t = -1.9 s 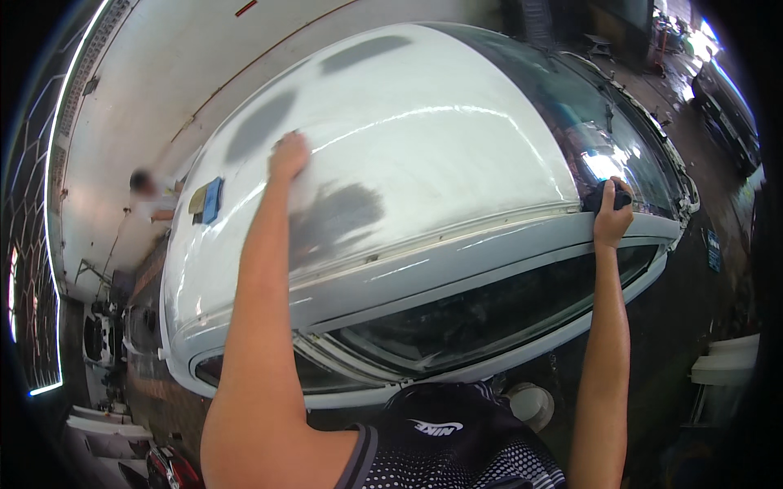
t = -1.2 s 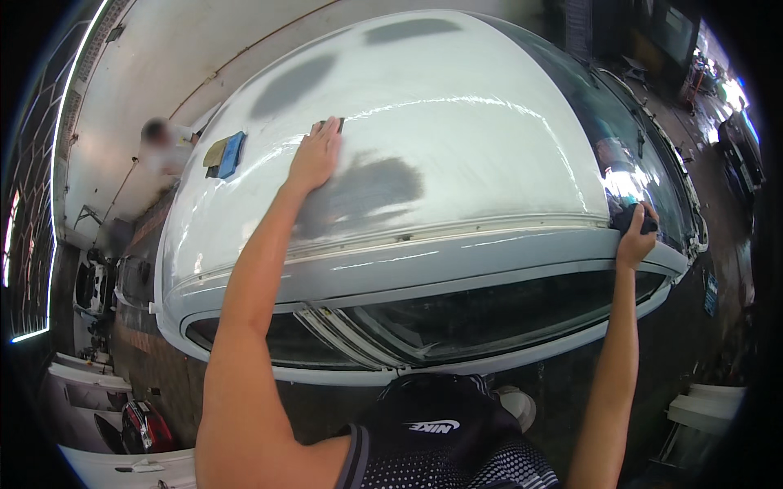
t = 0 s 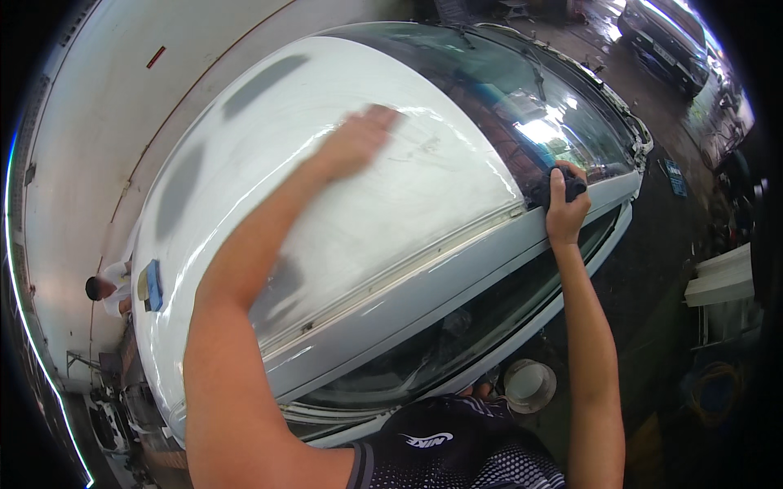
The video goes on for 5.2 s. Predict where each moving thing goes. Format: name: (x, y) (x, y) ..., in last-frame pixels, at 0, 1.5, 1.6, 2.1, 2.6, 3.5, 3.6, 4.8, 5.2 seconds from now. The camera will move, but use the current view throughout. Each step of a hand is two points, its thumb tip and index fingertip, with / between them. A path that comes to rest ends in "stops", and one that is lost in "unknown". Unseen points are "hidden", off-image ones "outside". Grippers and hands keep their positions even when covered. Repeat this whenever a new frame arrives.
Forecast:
black folded sandpaper: (382, 117) (194, 214) (218, 191) (391, 84) (399, 99) (418, 137) (418, 135) (413, 99) (452, 149)
dark cloth rag: (557, 187) (544, 183) (541, 185) (547, 193) (546, 193) (533, 181) (533, 179) (538, 186) (530, 180)
left hand: (370, 134)/(377, 111) (210, 207)/(199, 199) (244, 166)/(235, 155) (389, 89)/(394, 78) (368, 71)/(367, 61) (409, 150)/(417, 128) (422, 158)/(429, 135) (423, 117)/(421, 101) (455, 170)/(461, 146)
right hand: (553, 169)/(554, 163) (544, 164)/(547, 158) (538, 165)/(541, 158) (543, 178)/(548, 169) (543, 180)/(548, 169) (525, 166)/(531, 158) (531, 166)/(539, 159) (533, 171)/(540, 163) (529, 165)/(534, 157)

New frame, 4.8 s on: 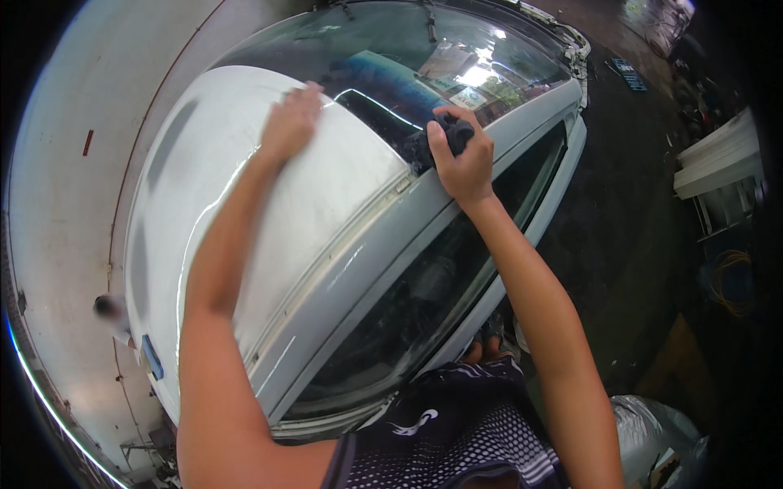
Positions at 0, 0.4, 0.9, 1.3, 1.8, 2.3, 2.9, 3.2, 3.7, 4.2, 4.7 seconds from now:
black folded sandpaper: (301, 93) (343, 132) hidden hidden hidden hidden (273, 152) (156, 237) (203, 298) (294, 219) (249, 241)
dark cloth rag: (443, 139) (434, 135) (439, 153) (444, 139) (429, 144) (459, 125) (460, 115) (449, 130) (444, 129) (444, 126) (448, 105)
left hand: (315, 107)/(312, 90) (351, 153)/(354, 125) (231, 90)/(229, 86) (207, 147)/(207, 134) (165, 209)/(163, 202) (163, 262)/(160, 254) (286, 176)/(278, 150) (164, 224)/(159, 217) (225, 320)/(220, 287) (301, 259)/(312, 221) (268, 273)/(255, 238)
right hand: (430, 125)/(438, 112) (424, 119)/(431, 107) (435, 137)/(438, 123) (434, 124)/(438, 110) (429, 125)/(431, 112) (444, 109)/(444, 102) (448, 100)/(452, 93) (427, 113)/(431, 106) (431, 112)/(437, 101) (432, 105)/(438, 96) (435, 86)/(442, 80)

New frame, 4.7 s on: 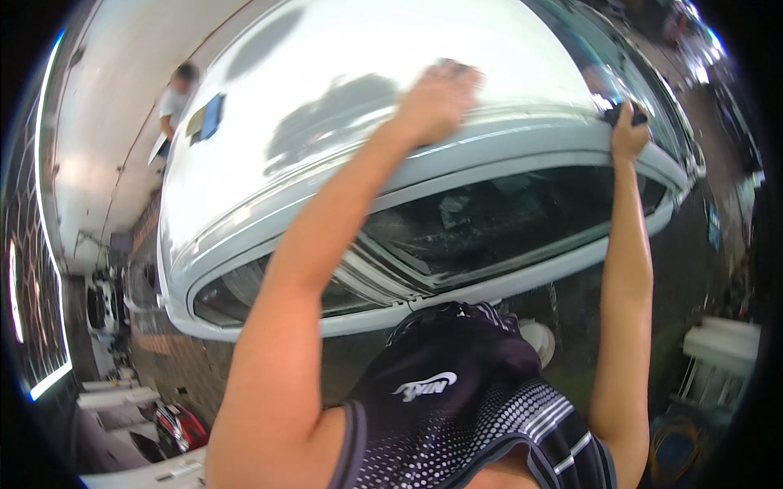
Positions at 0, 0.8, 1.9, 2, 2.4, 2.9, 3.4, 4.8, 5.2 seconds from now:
black folded sandpaper: (454, 70) hidden hidden hidden (214, 204) (240, 176) (275, 154) (258, 172) (270, 185)
dark cloth rag: (624, 116) (641, 119) (674, 289) (651, 328) (634, 256) (617, 249) (619, 201) (624, 195) (608, 219)
left hand: (450, 101)/(455, 73) (456, 77)/(458, 53) (251, 145)/(246, 141) (172, 223)/(168, 218) (219, 209)/(221, 193) (216, 180)/(234, 168) (289, 170)/(272, 163) (266, 183)/(258, 170) (283, 182)/(274, 176)
right hand: (627, 99)/(629, 100) (652, 104)/(645, 102) (690, 271)/(681, 269) (668, 311)/(662, 307) (651, 237)/(640, 234) (629, 227)/(620, 223) (626, 168)/(617, 169) (638, 165)/(619, 160) (609, 187)/(595, 185)

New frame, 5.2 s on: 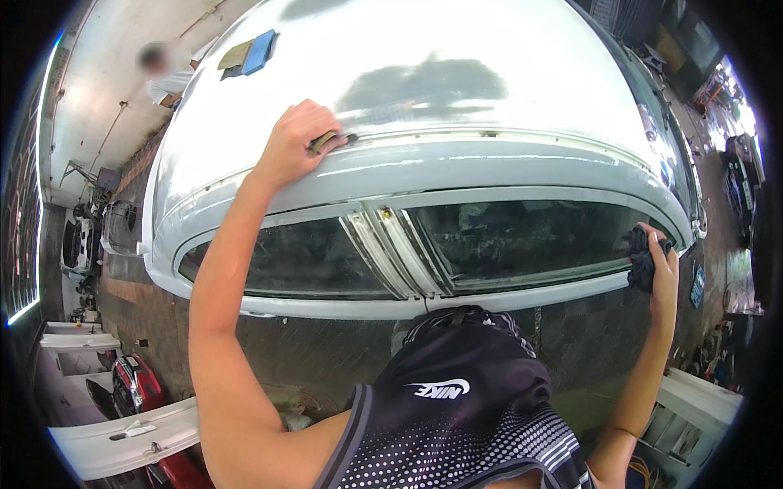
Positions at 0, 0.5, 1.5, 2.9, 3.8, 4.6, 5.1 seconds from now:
black folded sandpaper: (328, 141) (364, 132) (200, 152) (173, 197) (312, 143) (215, 188) (168, 233)
dark cloth rag: (644, 258) (661, 298) (636, 347) (321, 146) (623, 151) (589, 138) (529, 142)
left hand: (344, 141)/(335, 131) (378, 132)/(374, 124) (190, 147)/(190, 150) (171, 200)/(172, 201) (315, 162)/(297, 135) (238, 193)/(223, 180) (171, 244)/(177, 237)
right hand: (652, 230)/(638, 226) (674, 278)/(664, 267) (696, 310)/(682, 303) (322, 191)/(324, 157) (612, 164)/(631, 148) (588, 150)/(597, 132) (516, 179)/(511, 132)

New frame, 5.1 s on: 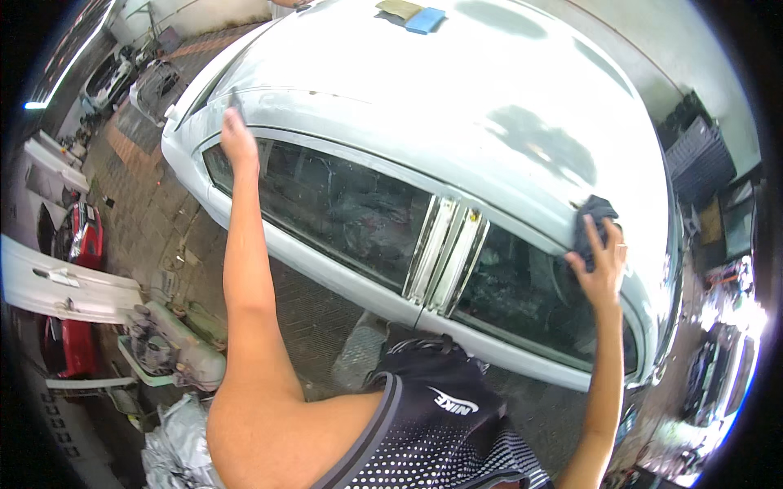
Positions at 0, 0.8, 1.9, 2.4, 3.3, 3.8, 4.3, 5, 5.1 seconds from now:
black folded sandpaper: (235, 105) (317, 379) (309, 98) (337, 58) (344, 57) (322, 68) (340, 67) (325, 70) (329, 72)
dark cloth rag: (595, 231) (263, 90) (623, 264) (411, 138) (509, 98) (474, 100) (451, 57) (563, 143) (545, 150)
left hand: (232, 116)/(238, 115) (303, 377)/(311, 372) (315, 104)/(306, 89) (344, 65)/(331, 52) (349, 65)/(337, 54) (326, 73)/(321, 65) (344, 74)/(337, 61) (326, 67)/(316, 70) (326, 67)/(315, 70)
right hand: (569, 252)/(587, 216) (242, 122)/(244, 94) (597, 280)/(618, 253) (401, 150)/(398, 121) (491, 111)/(505, 85) (481, 81)/(506, 66) (447, 64)/(455, 50) (558, 157)/(563, 134) (531, 163)/(538, 132)

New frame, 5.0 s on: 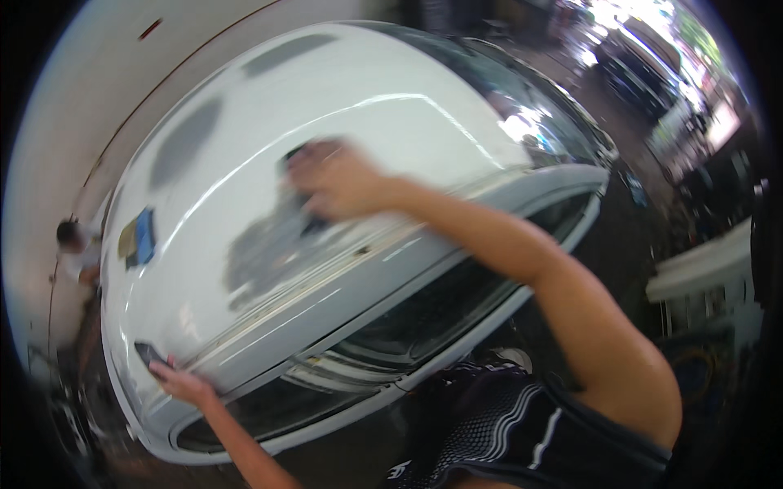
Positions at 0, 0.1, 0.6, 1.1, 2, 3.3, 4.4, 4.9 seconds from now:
black folded sandpaper: (150, 357) (153, 355) (154, 350) (161, 360) (157, 370) (147, 369) (504, 146) (522, 157)
dark cloth rag: (311, 183) (303, 220) (483, 110) (459, 84) (179, 267) (485, 106) (557, 160) (559, 164)
left hand: (148, 363)/(149, 358) (148, 363)/(148, 359) (151, 355)/(150, 349) (156, 365)/(157, 356) (158, 382)/(153, 364) (144, 378)/(143, 366) (491, 164)/(495, 144) (508, 170)/(513, 158)
right hand: (321, 201)/(304, 175) (306, 247)/(282, 216) (466, 119)/(483, 100) (448, 98)/(454, 82) (172, 296)/(161, 263) (486, 72)/(471, 85) (544, 157)/(545, 157) (545, 160)/(545, 160)

